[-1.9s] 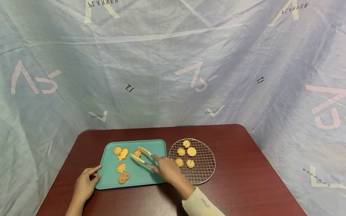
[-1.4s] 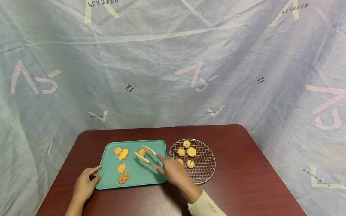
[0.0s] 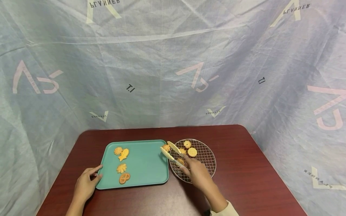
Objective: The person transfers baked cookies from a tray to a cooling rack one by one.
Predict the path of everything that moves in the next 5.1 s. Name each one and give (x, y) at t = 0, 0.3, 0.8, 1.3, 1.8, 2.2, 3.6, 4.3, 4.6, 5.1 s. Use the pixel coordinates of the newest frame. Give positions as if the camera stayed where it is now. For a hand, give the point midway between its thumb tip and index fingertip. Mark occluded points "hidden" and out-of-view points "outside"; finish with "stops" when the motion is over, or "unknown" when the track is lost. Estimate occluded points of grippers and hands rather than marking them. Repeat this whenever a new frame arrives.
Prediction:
tongs with cream tips: (176, 156) (182, 156) (192, 156) (202, 156) (207, 156) (208, 156) (184, 162) (162, 165) (154, 169) (146, 175)
swirled flower cookie: (167, 148) (173, 147) (183, 148) (194, 147) (200, 146) stops
right hand: (182, 160) (188, 160) (197, 161) (208, 161) (214, 161) (214, 161) (190, 165) (169, 171) (162, 174) (154, 178)

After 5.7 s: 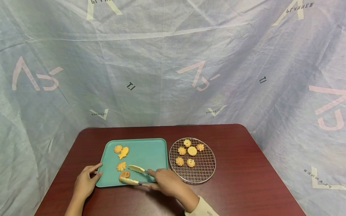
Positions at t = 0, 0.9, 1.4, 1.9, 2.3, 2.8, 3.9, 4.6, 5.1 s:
tongs with cream tips: (139, 177) (136, 178) (135, 177) (135, 176) (137, 176) (137, 175) (145, 174) (151, 171) (159, 169)
pretzel-shaped cookie: (124, 176) (124, 173) (124, 173) (123, 173) (125, 172) (126, 171) (132, 168) (139, 163) (146, 161)
right hand: (147, 179) (143, 181) (143, 180) (143, 179) (143, 180) (144, 180) (151, 177) (158, 174) (165, 173)

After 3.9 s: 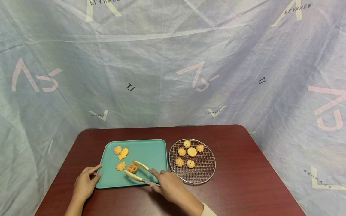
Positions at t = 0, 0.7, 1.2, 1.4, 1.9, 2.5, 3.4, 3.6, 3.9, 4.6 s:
tongs with cream tips: (144, 175) (151, 171) (159, 170) (162, 169) (170, 168) (181, 167) (196, 165) (200, 165) (207, 165) (211, 166)
pretzel-shaped cookie: (132, 169) (139, 164) (146, 162) (149, 161) (159, 158) (170, 156) (186, 154) (191, 153) (198, 154) (203, 157)
right hand: (150, 178) (158, 175) (165, 174) (168, 174) (177, 172) (188, 172) (202, 171) (207, 170) (213, 170) (216, 173)

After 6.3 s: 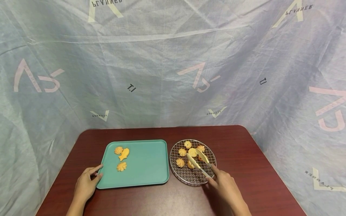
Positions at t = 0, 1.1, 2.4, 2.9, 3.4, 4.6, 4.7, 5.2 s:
tongs with cream tips: (202, 165) (183, 166) (153, 168) (142, 170) (135, 170) (136, 171) (137, 171) (144, 172)
ridged leaf-shaped cookie: (122, 166) (122, 166) (122, 166) (122, 166) (122, 166) (123, 166) (124, 166) (131, 166)
right hand: (209, 170) (190, 170) (160, 171) (148, 173) (142, 173) (141, 175) (142, 175) (149, 176)

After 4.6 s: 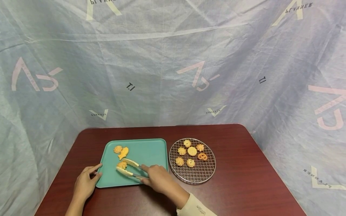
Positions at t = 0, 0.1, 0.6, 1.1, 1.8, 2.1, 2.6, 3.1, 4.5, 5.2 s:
tongs with cream tips: (136, 170) (137, 170) (143, 171) (150, 173) (167, 173) (174, 174) (190, 178) (197, 181) (186, 174) (170, 168)
ridged leaf-shaped cookie: (123, 165) (124, 165) (130, 165) (137, 166) (153, 163) (161, 164) (178, 167) (185, 171) stops
right hand: (140, 174) (141, 174) (149, 175) (156, 177) (173, 178) (181, 179) (198, 185) (204, 188) (193, 179) (177, 172)

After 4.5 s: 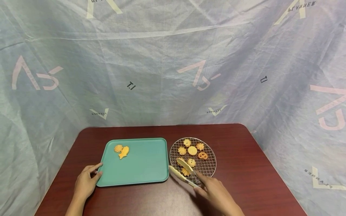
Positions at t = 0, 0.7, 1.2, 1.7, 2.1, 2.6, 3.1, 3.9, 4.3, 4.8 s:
tongs with cream tips: (189, 175) (172, 169) (162, 166) (152, 165) (144, 162) (139, 159) (135, 157) (137, 157) (139, 157) (143, 158)
fish-shaped cookie: (124, 152) (124, 152) (124, 152) (124, 152) (124, 152) (124, 152) (124, 152) (127, 151) (128, 151) (132, 151)
right hand: (195, 180) (180, 173) (167, 171) (158, 168) (149, 166) (144, 162) (141, 159) (141, 160) (144, 160) (148, 161)

